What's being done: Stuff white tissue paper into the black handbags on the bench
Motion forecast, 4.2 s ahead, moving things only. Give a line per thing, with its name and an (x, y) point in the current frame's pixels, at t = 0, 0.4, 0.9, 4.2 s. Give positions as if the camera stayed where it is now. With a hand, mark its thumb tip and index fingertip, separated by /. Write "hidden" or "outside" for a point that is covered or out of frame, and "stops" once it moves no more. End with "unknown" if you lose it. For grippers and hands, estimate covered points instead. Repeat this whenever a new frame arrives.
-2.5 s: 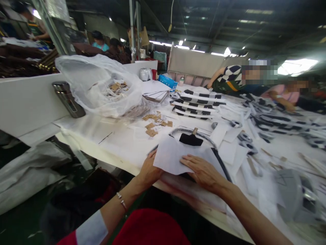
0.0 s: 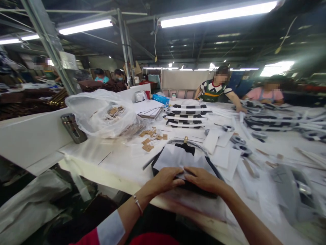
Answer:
left hand: (185, 184)/(186, 172) (183, 177)/(183, 168) (183, 172)/(185, 170) (184, 179)/(188, 167)

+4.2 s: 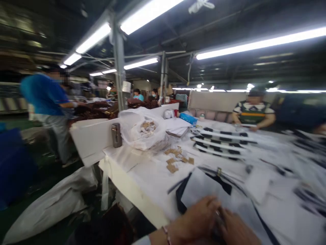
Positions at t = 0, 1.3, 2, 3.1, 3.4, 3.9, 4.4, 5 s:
white tissue paper sheet: (216, 199) (215, 203) (212, 200) (214, 209) stops
left hand: (215, 221)/(221, 205) (212, 219)/(219, 222) (212, 214)/(217, 215) (217, 198)/(209, 191) (213, 192)/(205, 186) (211, 189)/(204, 185) stops
right hand: (217, 219)/(213, 211) (215, 167)/(216, 167) (219, 194)/(218, 180) (220, 192)/(224, 198) (222, 191)/(227, 198) (225, 190)/(226, 187) (228, 193)/(222, 176) (217, 183)/(215, 186)

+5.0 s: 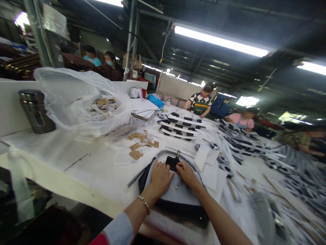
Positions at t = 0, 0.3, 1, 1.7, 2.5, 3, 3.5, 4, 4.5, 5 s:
black handbag with gold clasp: (173, 184) (174, 184) (173, 184) (175, 188) (176, 190) (177, 194) (175, 190) (173, 190) (174, 187) (178, 192)
left hand: (173, 173)/(168, 170) (173, 174)/(168, 170) (173, 173)/(168, 170) (168, 172)/(167, 174) (162, 169)/(167, 167) (173, 189)/(173, 190) (173, 197)/(174, 197) (172, 202)/(174, 203) (171, 204)/(174, 202) (170, 203)/(169, 183)
right hand: (178, 166)/(176, 168) (177, 168)/(177, 172) (178, 166)/(181, 157) (180, 178)/(176, 175) (180, 196)/(173, 192) (178, 194)/(173, 194) (177, 191)/(174, 193) (176, 194)/(172, 198) (178, 192)/(175, 195) (193, 201)/(191, 189)

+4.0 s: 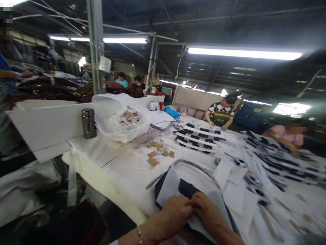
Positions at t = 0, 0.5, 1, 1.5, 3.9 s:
black handbag with gold clasp: (190, 201) (191, 199) (194, 203) (194, 198) (198, 200)
white tissue paper sheet: (190, 199) (191, 197) (194, 197) (195, 193) (197, 193)
left hand: (188, 214)/(190, 216) (188, 216)/(191, 214) (185, 212)/(185, 192) (182, 203)/(194, 192) (187, 206)/(196, 204)
right hand: (192, 206)/(188, 210) (194, 205)/(192, 207) (211, 215)/(209, 203) (220, 225)/(217, 209) (252, 213)/(254, 207)

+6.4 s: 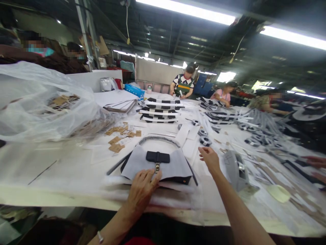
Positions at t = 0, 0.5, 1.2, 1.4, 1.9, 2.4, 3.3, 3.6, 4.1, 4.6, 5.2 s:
black handbag with gold clasp: (157, 167) (157, 168) (158, 168) (160, 168) (157, 169) (158, 167) (158, 168) (159, 167) (158, 165) (158, 160) (158, 161)
white tissue paper sheet: (157, 165) (157, 166) (155, 164) (156, 165) (156, 166) (158, 165) (158, 166) (159, 166) (158, 162) (158, 156) (159, 157)
folded white foam pad: (190, 148) (180, 154) (162, 167) (163, 167) (157, 169) (159, 167) (159, 169) (161, 168) (162, 165) (161, 158) (161, 160)
foam-wrapped black strap: (153, 184) (153, 184) (153, 184) (153, 184) (153, 184) (159, 188) (161, 190) (161, 190) (159, 185) (158, 175) (158, 178)
left hand: (156, 179)/(160, 172) (157, 180)/(162, 172) (158, 184)/(157, 168) (158, 184)/(158, 169) (156, 186)/(159, 174) (157, 181)/(163, 169) (156, 182)/(162, 172) (155, 181)/(162, 171) (156, 178)/(164, 169) (160, 172)/(165, 163) (154, 174)/(162, 164)

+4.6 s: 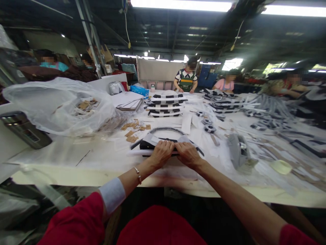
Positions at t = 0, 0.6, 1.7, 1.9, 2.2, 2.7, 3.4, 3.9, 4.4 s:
white tissue paper sheet: (167, 142) (168, 142) (166, 142) (166, 143) (164, 142) (163, 141) (152, 136) (150, 136) (147, 137)
folded white foam pad: (169, 144) (170, 145) (168, 145) (169, 145) (166, 144) (162, 143) (162, 139) stops
foam-wrapped black strap: (168, 154) (168, 156) (168, 156) (167, 156) (165, 154) (162, 155) (160, 149) (158, 148) (158, 148)
thin translucent foam strip: hidden hidden hidden hidden hidden hidden (203, 172) (198, 163) (198, 153)
left hand: (170, 153)/(173, 146) (165, 156)/(171, 147) (164, 156)/(171, 147) (164, 156)/(170, 148) (164, 153)/(169, 147) (163, 152)/(168, 145) (154, 149)/(157, 141) stops
right hand: (179, 152)/(175, 147) (194, 155)/(196, 154) (197, 155)/(201, 160) (196, 152)/(201, 152) (171, 153)/(167, 143) (171, 150)/(170, 149) (202, 165)/(202, 167) (198, 157)/(197, 158) (195, 144)/(195, 146)

